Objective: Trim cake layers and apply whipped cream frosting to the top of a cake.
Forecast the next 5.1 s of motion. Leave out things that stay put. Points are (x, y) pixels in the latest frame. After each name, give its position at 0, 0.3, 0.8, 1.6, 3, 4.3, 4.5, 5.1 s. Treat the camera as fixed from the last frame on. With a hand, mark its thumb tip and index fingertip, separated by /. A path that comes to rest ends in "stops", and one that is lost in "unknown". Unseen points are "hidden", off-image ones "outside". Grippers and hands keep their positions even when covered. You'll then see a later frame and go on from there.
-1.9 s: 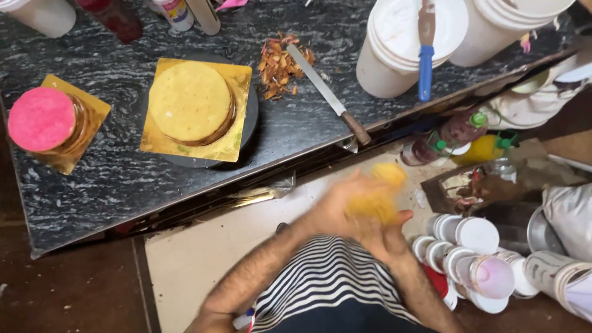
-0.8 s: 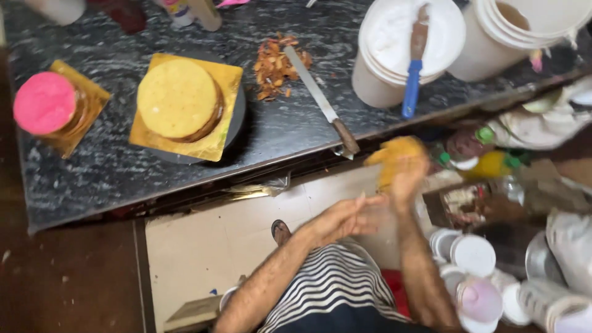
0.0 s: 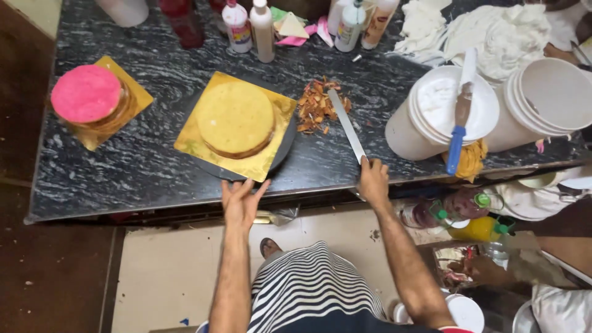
long knife with wooden handle: (350, 132) (351, 123) (354, 102) (316, 92) (283, 105) (304, 141) (320, 134) (221, 168)
yellow cake on gold board and turntable: (236, 124) (225, 116) (206, 117) (152, 130) (138, 143) stops
pile of brown cake trimmings: (319, 105) (319, 105) (319, 105) (297, 110) (274, 122) (248, 128) (248, 128) (221, 177)
dark metal baking tray: hidden hidden hidden hidden hidden hidden (152, 216) (218, 231)
left hand: (250, 183)/(230, 165) (244, 172)/(223, 154) (214, 179)/(196, 163) (180, 181)/(159, 177) (227, 236)/(225, 230) (181, 182)/(188, 184) (161, 210)/(169, 213) (196, 264)/(202, 263)
right hand: (360, 177)/(364, 158) (365, 159)/(371, 151) (370, 135)/(369, 129) (340, 120)/(332, 109) (336, 104)/(328, 100) (344, 166)/(343, 159) (358, 154)/(357, 147) (279, 156)/(271, 152)

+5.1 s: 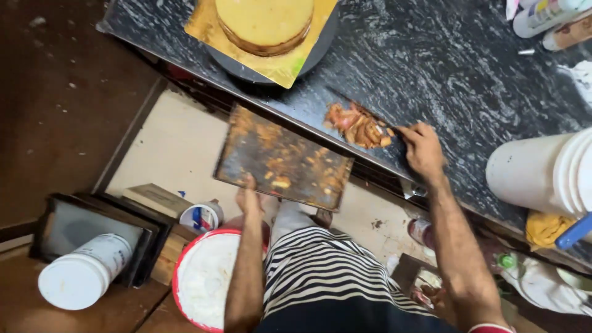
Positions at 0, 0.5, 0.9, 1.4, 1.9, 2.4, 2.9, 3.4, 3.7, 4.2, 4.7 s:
yellow cloth: (549, 228) (549, 228) (549, 228) (549, 228) (549, 228) (549, 228) (549, 228) (549, 228) (549, 228) (549, 228) (548, 285)
long knife with wooden handle: (377, 118) (365, 151) (360, 203) (475, 207) (461, 159) (357, 167) (386, 195) (421, 165) (406, 149) (453, 95) (453, 95)
yellow cake on gold board and turntable: (266, 23) (266, 23) (266, 23) (266, 23) (266, 23) (266, 23) (266, 23) (266, 23) (266, 23) (286, 59) (316, 105)
pile of brown cake trimmings: (358, 125) (368, 148) (326, 186) (315, 179) (310, 168) (294, 156) (237, 104) hidden hidden hidden hidden
dark metal baking tray: (284, 158) (314, 180) (311, 182) (298, 175) (288, 167) (287, 155) (241, 114) hidden hidden hidden hidden
left hand: (249, 174)/(252, 176) (280, 187)/(284, 187) (268, 190)/(276, 197) (257, 189)/(265, 192) (247, 180)/(254, 186) (248, 178)/(250, 183) (210, 120)/(221, 125) (216, 102)/(222, 103) (213, 132)/(204, 123) (292, 153)/(268, 111) (341, 202)/(313, 161)
right hand: (412, 137)/(406, 127) (395, 178)/(391, 159) (396, 238)/(383, 219) (477, 254)/(487, 238) (465, 196)/(471, 180) (388, 188)/(376, 169) (400, 221)/(384, 197) (403, 194)/(413, 176) (403, 162)/(409, 144) (424, 258)/(436, 235) (590, 304)/outside

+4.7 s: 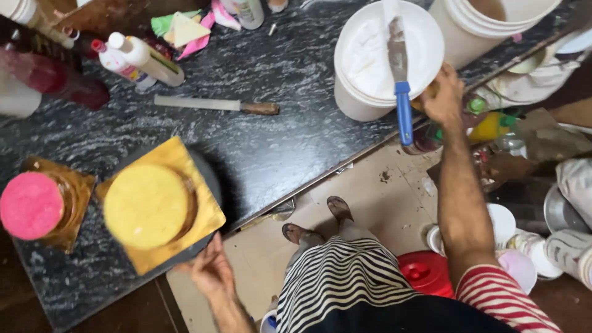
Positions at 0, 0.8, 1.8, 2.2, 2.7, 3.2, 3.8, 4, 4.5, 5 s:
yellow cloth: (426, 96) (304, 203) (227, 239) outside outside outside outside outside outside outside
yellow cake on gold board and turntable: (155, 206) (189, 109) stops
left hand: (203, 248)/(166, 247) (301, 194)/(305, 184) (229, 262)/(214, 247) outside outside outside outside outside outside outside
right hand: (417, 93)/(434, 65) (322, 210)/(310, 195) (242, 228)/(238, 220) outside outside outside outside outside outside outside

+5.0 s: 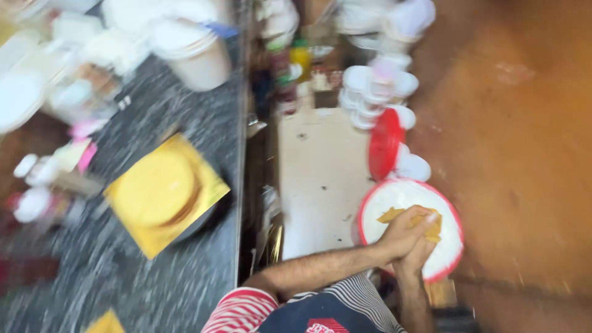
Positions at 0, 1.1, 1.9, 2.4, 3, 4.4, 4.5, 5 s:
yellow cloth: (416, 222) (226, 216) (170, 270) (173, 260) (149, 283) (197, 246) (194, 255) (169, 303)
blue-handled icing spatula: hidden (59, 4) (31, 15) (23, 122) (37, 207) (66, 234) (89, 257) (121, 287)
left hand: (431, 224)/(432, 221) (165, 208)/(167, 203) (87, 278)/(102, 258) (86, 289)/(104, 264) (88, 285)/(84, 301) (115, 278)/(124, 276) (99, 297)/(108, 278) outside
right hand: (423, 228)/(423, 224) (116, 56)/(117, 45) (77, 36)/(65, 27) (82, 126)/(58, 121) (84, 191)/(63, 194) (95, 213)/(101, 221) (112, 236)/(119, 240) (138, 273)/(140, 262)

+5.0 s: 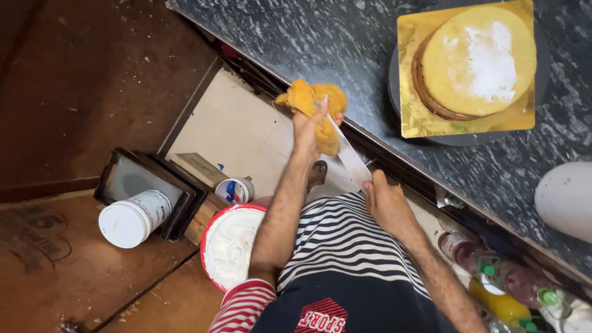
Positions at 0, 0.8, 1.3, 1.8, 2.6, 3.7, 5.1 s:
yellow cloth: (316, 111) (353, 133) (300, 55) (370, 96) stops
blue-handled icing spatula: (361, 173) (353, 138) (391, 194) outside outside outside outside
white bucket of whipped cream: (566, 202) (566, 202) (566, 202) (566, 202) (563, 223) (528, 238) (535, 232)
left hand: (328, 102)/(331, 98) (370, 141)/(365, 122) (314, 45)/(309, 43) (510, 193)/(509, 173) outside outside outside
right hand: (365, 180)/(374, 184) (362, 163)/(367, 148) (396, 206)/(400, 209) outside outside outside outside

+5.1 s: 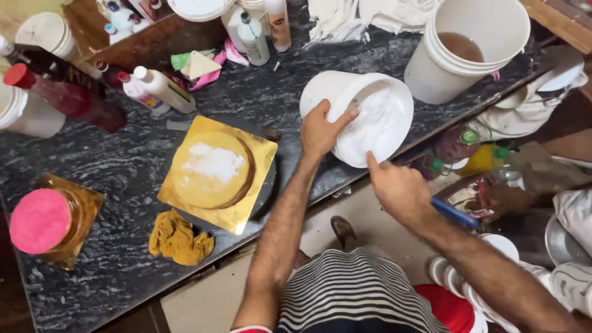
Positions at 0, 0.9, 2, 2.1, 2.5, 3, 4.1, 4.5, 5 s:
blue-handled icing spatula: (388, 176) (394, 119) (397, 148) (371, 175) (382, 171) (375, 193) (365, 193) (399, 182) (413, 164)
white bucket of whipped cream: (359, 117) (350, 96) (348, 108) (353, 114) (345, 119) (332, 103) (325, 113) (321, 113) (312, 112)
left hand: (352, 102)/(330, 106) (344, 103)/(319, 110) (343, 116)/(318, 122) (343, 118)/(318, 125) (338, 120)/(319, 126) (322, 108)/(304, 121) (328, 121)/(306, 125) (297, 119)/(296, 142) (307, 140)/(300, 143)
right hand: (404, 112)/(404, 103) (386, 145)/(381, 129) (372, 173)/(375, 164) (375, 158)/(382, 159) (377, 158)/(373, 153) (385, 209)/(369, 181) (375, 198)/(365, 188) (410, 197)/(398, 184) (420, 191)/(409, 166)

